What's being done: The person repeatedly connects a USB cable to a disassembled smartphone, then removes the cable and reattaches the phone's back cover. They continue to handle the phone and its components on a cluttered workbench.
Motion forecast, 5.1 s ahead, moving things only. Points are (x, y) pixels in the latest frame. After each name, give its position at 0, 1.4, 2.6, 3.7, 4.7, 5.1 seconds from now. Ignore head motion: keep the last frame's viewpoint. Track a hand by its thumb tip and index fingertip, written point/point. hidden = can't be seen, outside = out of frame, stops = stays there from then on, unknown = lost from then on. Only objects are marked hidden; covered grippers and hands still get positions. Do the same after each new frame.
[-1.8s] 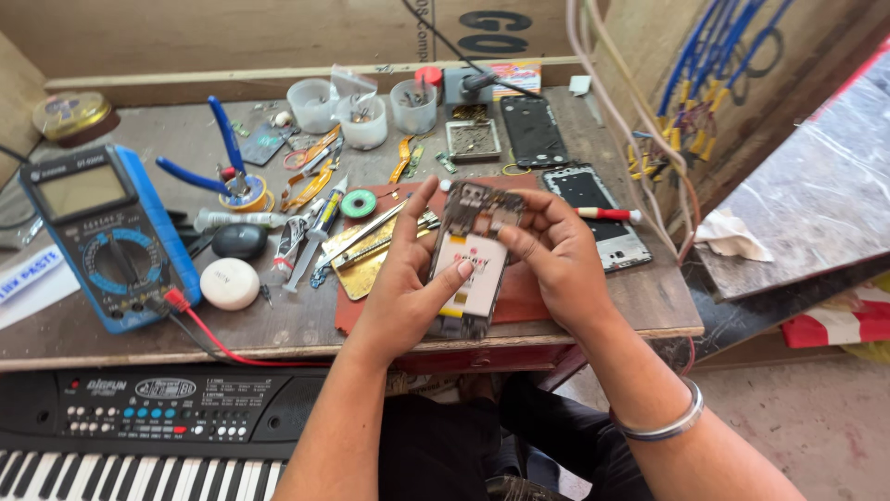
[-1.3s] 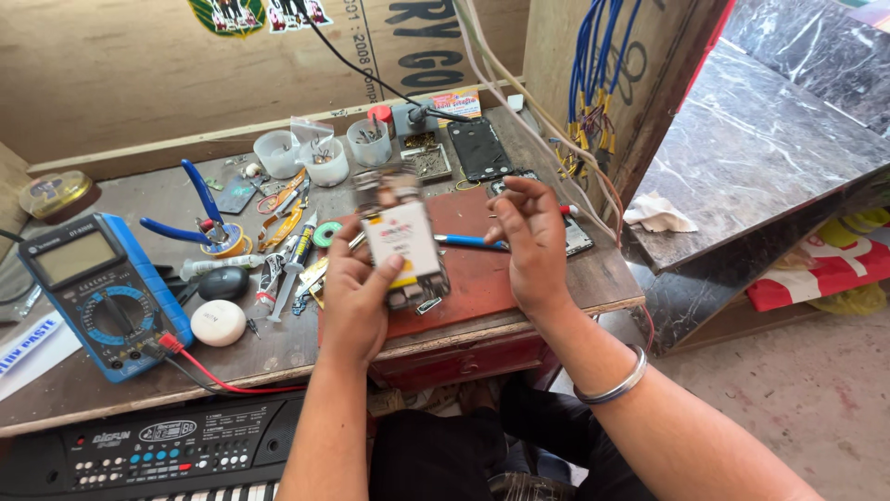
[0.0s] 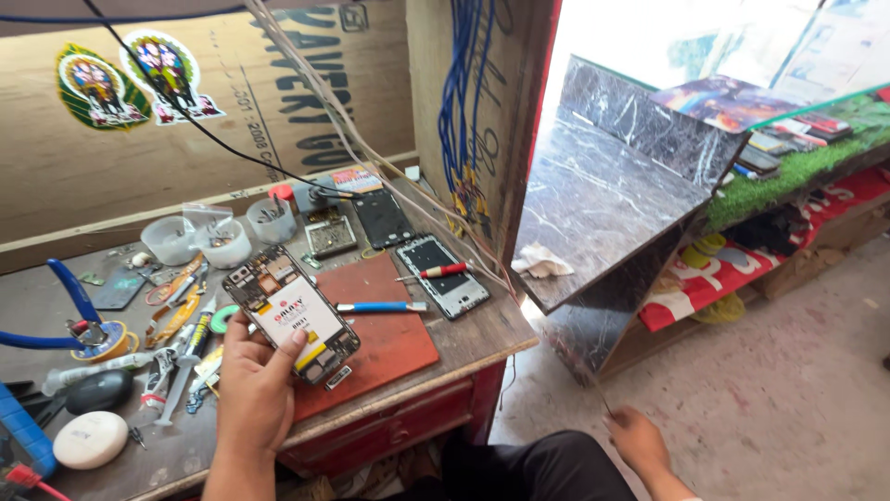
disassembled smartphone with white battery: (291, 315) (274, 311) (250, 312) (257, 316) stops
USB cable with teal plug: (602, 397) (322, 331) (278, 362) (264, 375) (257, 444) (257, 444)
left hand: (302, 334)/(270, 296) (279, 322)/(248, 291) (273, 326)/(225, 301) (282, 330)/(234, 309) (279, 334)/(233, 303) (274, 330)/(229, 300)
right hand: (593, 404)/(597, 404) (358, 337)/(349, 322) (322, 363)/(321, 348) (325, 369)/(327, 356) (357, 336)/(350, 334) (379, 323)/(377, 313)

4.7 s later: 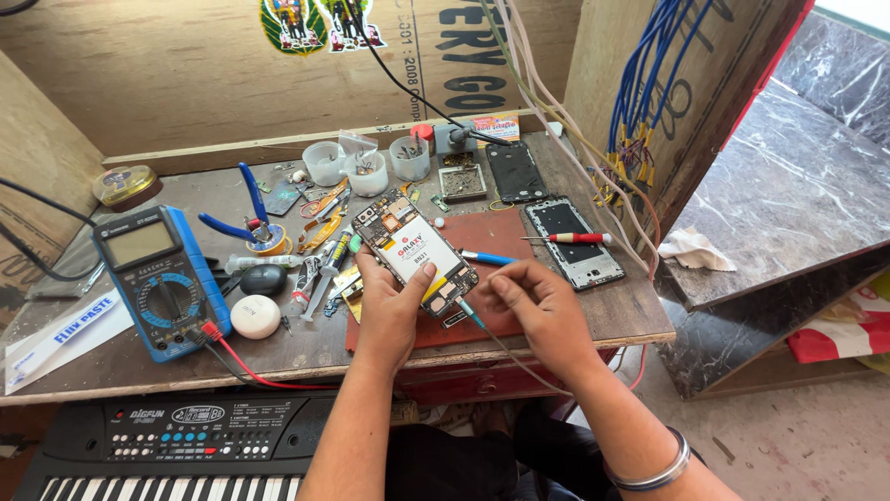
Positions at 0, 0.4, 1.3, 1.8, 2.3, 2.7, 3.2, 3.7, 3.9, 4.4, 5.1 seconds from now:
disassembled smartphone with white battery: (413, 252) (412, 252) (437, 243) (434, 246) (436, 250) (443, 243) (451, 245) (456, 252) (455, 246) stops
left hand: (430, 267)/(394, 230) (426, 262)/(390, 228) (414, 263)/(423, 223) (410, 264)/(416, 217) (425, 263)/(432, 215) (422, 258)/(433, 217) (430, 259)/(442, 219) (429, 264)/(434, 233) (429, 263)/(437, 226) (426, 261)/(431, 224) (430, 248)/(440, 218)
right hand: (498, 285)/(490, 282) (520, 278)/(519, 268) (447, 291)/(448, 249) (438, 302)/(462, 216) (428, 316)/(441, 227) (486, 297)/(454, 267) (485, 279)/(489, 222) (449, 316)/(433, 242) (492, 279)/(469, 233) (489, 273)/(479, 222) (481, 254)/(486, 209)

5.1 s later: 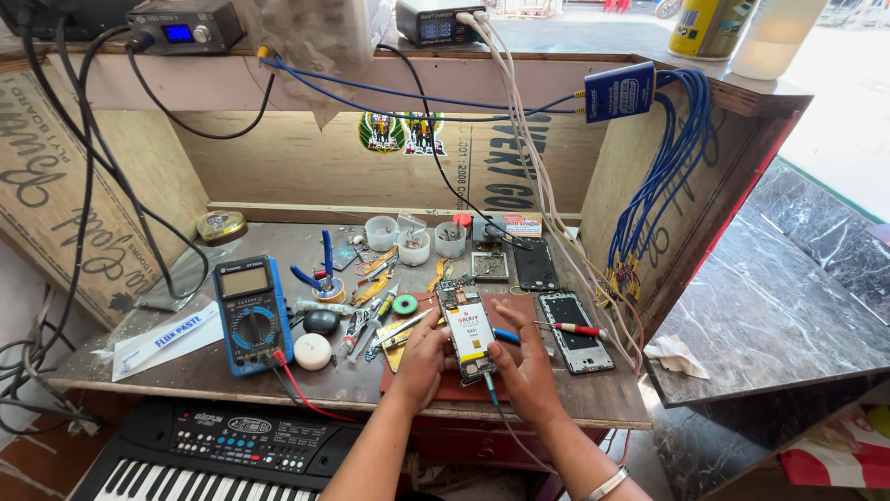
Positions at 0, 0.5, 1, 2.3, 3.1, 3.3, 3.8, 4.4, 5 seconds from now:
disassembled smartphone with white battery: (467, 330) (466, 328) (476, 334) (484, 346) stops
left hand: (449, 330)/(461, 305) (467, 342)/(453, 303) (476, 350)/(469, 308) (483, 357)/(480, 314) (484, 362)/(485, 321) (484, 363)/(485, 322) (483, 361)/(484, 322) (482, 360)/(482, 318) (482, 359)/(478, 316)
right hand: (489, 345)/(498, 307) (505, 342)/(512, 313) (499, 310)/(489, 299) (504, 317)/(493, 314) stops

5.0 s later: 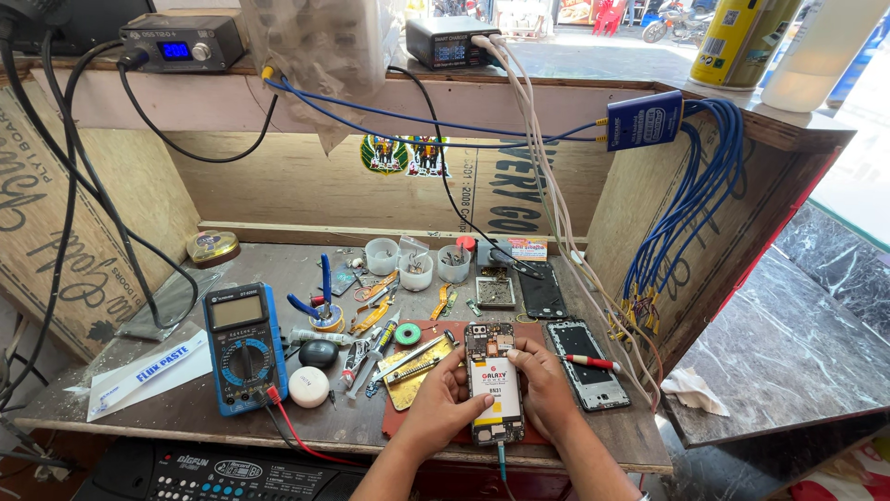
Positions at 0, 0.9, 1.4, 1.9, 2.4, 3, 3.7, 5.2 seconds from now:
disassembled smartphone with white battery: (494, 383) (493, 382) (495, 382) (496, 382) (496, 383) (484, 372) (493, 362) (521, 364)
USB cable with teal plug: (503, 470) (503, 470) (503, 470) (503, 470) (503, 470) (503, 470) (534, 449) (549, 426)
left hand: (492, 398)/(486, 350) (492, 399)/(486, 350) (494, 396)/(488, 349) (495, 399)/(489, 351) (495, 399)/(490, 351) (455, 360)/(470, 341) (469, 360)/(470, 329) (474, 372)/(478, 349)
right hand: (512, 354)/(502, 350) (511, 353)/(501, 350) (515, 351)/(504, 348) (509, 353)/(502, 350) (510, 353)/(502, 350) (500, 357)/(503, 323) (489, 377)/(485, 331) (544, 362)/(501, 347)

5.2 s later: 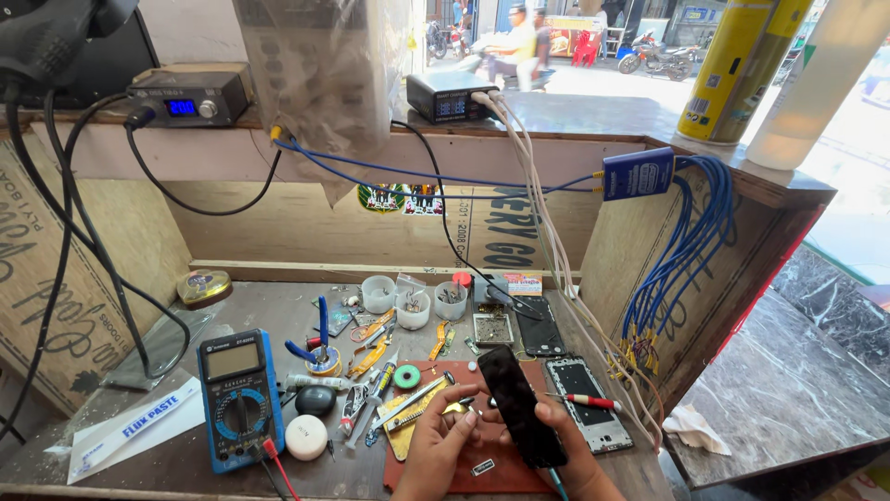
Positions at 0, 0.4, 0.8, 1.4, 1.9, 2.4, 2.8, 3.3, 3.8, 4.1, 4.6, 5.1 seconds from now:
disassembled smartphone with white battery: (521, 406) (513, 408) (511, 409) (507, 409) (501, 413) (505, 416) (512, 415) (510, 413) (509, 414) (509, 415) (503, 421) (492, 418)
USB cable with teal plug: (560, 486) (549, 476) (559, 496) outside outside outside outside outside outside outside outside outside
left hand: (474, 416)/(477, 391) (472, 409)/(473, 383) (466, 409)/(466, 384) (460, 410)/(461, 386) (451, 415)/(455, 393) (458, 418)/(462, 394) (464, 414)/(467, 390) (470, 418)/(474, 393) (468, 417)/(473, 395) (468, 418)/(471, 396) (474, 421)/(475, 394) (465, 412)/(465, 388)
right hand: (545, 405)/(500, 388) (534, 406)/(490, 391) (530, 410)/(485, 385) (523, 406)/(483, 383) (513, 414)/(480, 389) (516, 422)/(486, 389) (519, 420)/(489, 385) (519, 419)/(487, 387) (517, 420)/(487, 386) (517, 420)/(488, 385) (502, 431)/(485, 383) (486, 446)/(485, 381)

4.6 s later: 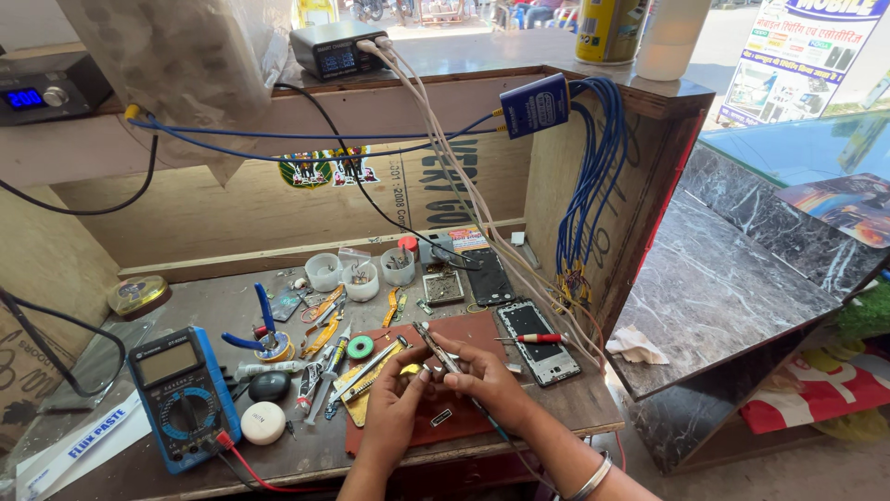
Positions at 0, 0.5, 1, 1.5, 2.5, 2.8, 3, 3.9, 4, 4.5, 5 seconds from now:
disassembled smartphone with white battery: (452, 369) (443, 369) (440, 371) (444, 375) (437, 378) (444, 376) (462, 370) (511, 362) (513, 360) (489, 348) (484, 351)
USB cable with teal plug: (506, 438) (491, 438) (484, 441) (484, 441) hidden hidden hidden (547, 441) (547, 438) (520, 423) (518, 425)
left hand: (427, 374)/(426, 350) (417, 367)/(417, 345) (432, 376)/(417, 343) (439, 379)/(424, 344) (435, 376)/(416, 342) (440, 379)/(420, 342) (432, 375)/(422, 344) (415, 364)/(412, 344) stops
right hand: (450, 378)/(433, 337) (436, 394)/(433, 335) (451, 359)/(445, 326) (454, 358)/(444, 330) (437, 430)/(446, 378) (453, 422)/(452, 376) (470, 399)/(469, 373) (530, 373)/(523, 365) (533, 371)/(526, 363) (505, 359)/(503, 351) (505, 361)/(497, 352)

